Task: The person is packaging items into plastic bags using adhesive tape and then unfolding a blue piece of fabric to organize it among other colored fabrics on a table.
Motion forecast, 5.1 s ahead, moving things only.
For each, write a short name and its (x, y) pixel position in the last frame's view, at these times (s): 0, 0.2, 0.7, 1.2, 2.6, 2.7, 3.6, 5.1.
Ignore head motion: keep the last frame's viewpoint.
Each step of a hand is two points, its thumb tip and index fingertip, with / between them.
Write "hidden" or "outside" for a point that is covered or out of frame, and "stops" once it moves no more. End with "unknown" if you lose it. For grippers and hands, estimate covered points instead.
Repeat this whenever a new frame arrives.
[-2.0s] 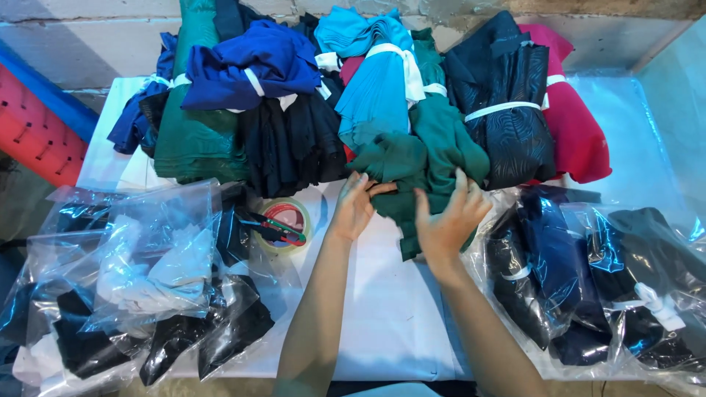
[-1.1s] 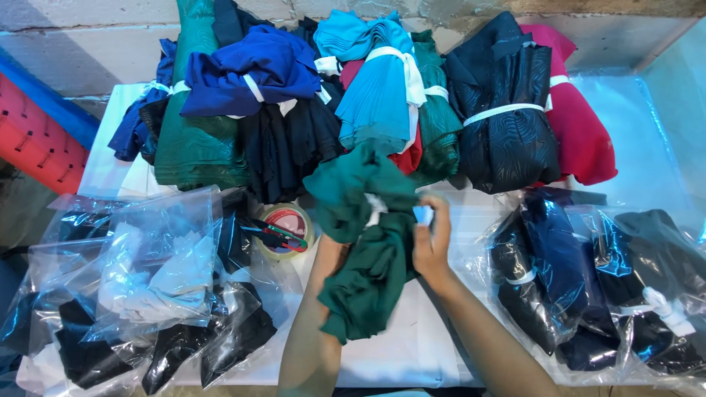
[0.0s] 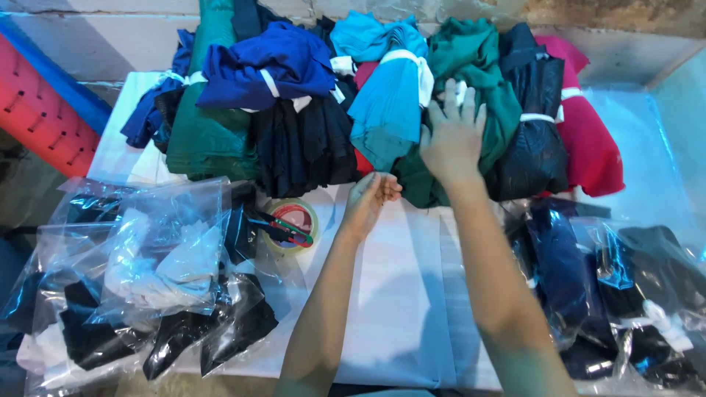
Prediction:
navy blue fabric: (267, 69) (267, 69) (264, 72) (368, 92) (394, 248) (391, 233) (400, 204) (402, 224)
white cloth tie strip: (269, 83) (269, 83) (268, 82) (348, 137) (375, 254) (374, 244) (406, 216) (405, 204)
left hand: (378, 174)/(394, 178) (387, 180)/(395, 182) (315, 86)/(314, 70) (318, 83)/(321, 70) (412, 217)/(407, 207) (396, 186)/(392, 180) (419, 211)/(426, 207) (409, 206)/(402, 213)
right hand: (425, 126)/(431, 106) (402, 201)/(410, 165) (391, 211)/(401, 178) (393, 212)/(401, 181) (443, 187)/(438, 181) (441, 192)/(448, 181) (427, 205)/(421, 202) (429, 202)/(419, 197)

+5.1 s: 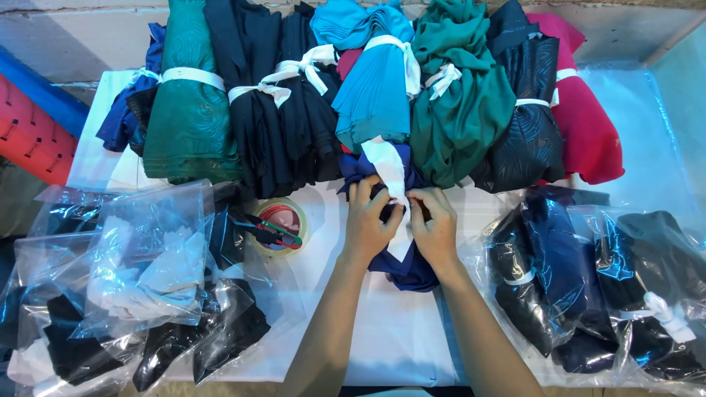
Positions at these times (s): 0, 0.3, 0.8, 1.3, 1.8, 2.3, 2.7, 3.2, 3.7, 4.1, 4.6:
left hand: (398, 202)/(391, 209) (381, 199)/(381, 214) (373, 188)/(364, 217) (396, 204)/(386, 209) (388, 198)/(390, 202) (386, 194)/(390, 200) (396, 203)/(395, 205) (389, 203)/(394, 199) (392, 206)/(397, 202) (393, 205)/(395, 198) (372, 191)/(376, 201)
right hand: (418, 197)/(407, 192) (402, 204)/(396, 198) (416, 191)/(409, 200) (425, 187)/(416, 187) (406, 202)/(403, 202) (400, 209)/(401, 208) (419, 201)/(418, 208) (400, 210)/(401, 210) (416, 204)/(413, 210) (419, 200)/(417, 203) (426, 194)/(419, 200)

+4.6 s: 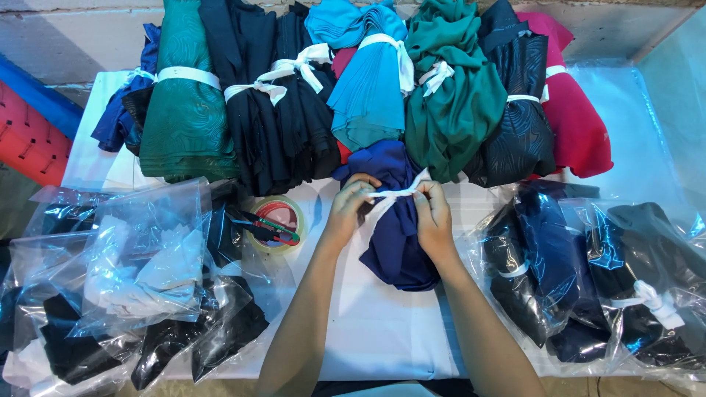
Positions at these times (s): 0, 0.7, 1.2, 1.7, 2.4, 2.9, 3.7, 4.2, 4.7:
navy blue fabric: (395, 221) (395, 221) (395, 221) (395, 221) (374, 208) (374, 206) (379, 215) (389, 213) (386, 219)
white cloth tie strip: (395, 195) (374, 205) (384, 202) (394, 202) (453, 179) (431, 131) (433, 57) stops
left hand: (368, 187)/(373, 197) (338, 172)/(336, 206) (321, 170)/(331, 195) (387, 190)/(367, 206) (325, 179)/(331, 178) (346, 181)/(348, 167) (372, 195)/(366, 180) (400, 213)/(384, 182) (345, 176)/(358, 171)
right hand: (422, 189)/(415, 196) (401, 196)/(408, 203) (438, 182)/(436, 186) (425, 200)/(426, 207) (503, 184)/(498, 184) (464, 89)/(455, 94) (401, 192)/(399, 184) (424, 179)/(425, 183) (429, 179)/(430, 179)

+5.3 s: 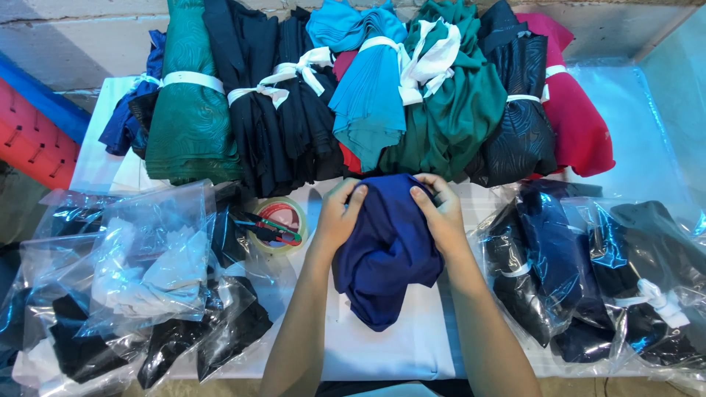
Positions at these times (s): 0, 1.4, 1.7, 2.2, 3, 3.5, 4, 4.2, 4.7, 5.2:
navy blue fabric: (386, 245) (413, 226) (428, 222) (470, 240) (408, 243) (410, 212) (407, 181) (406, 183) (416, 190) (439, 220)
left hand: (362, 185)/(372, 190) (357, 195)/(363, 189) (353, 176)/(368, 165) (405, 220)/(424, 182) (420, 188)/(413, 202) (345, 153)/(343, 177) (290, 138)/(292, 150) (273, 135)/(274, 151) (290, 150)/(294, 162) (306, 238)/(315, 243)
right hand: (414, 184)/(415, 176) (482, 179)/(491, 178) (508, 163)/(507, 162) (534, 167)/(520, 166) (406, 220)/(421, 183) (482, 177)/(475, 166) (525, 156)/(534, 158) (515, 183)/(534, 164) (559, 152)/(542, 135) (600, 149)/(603, 163)

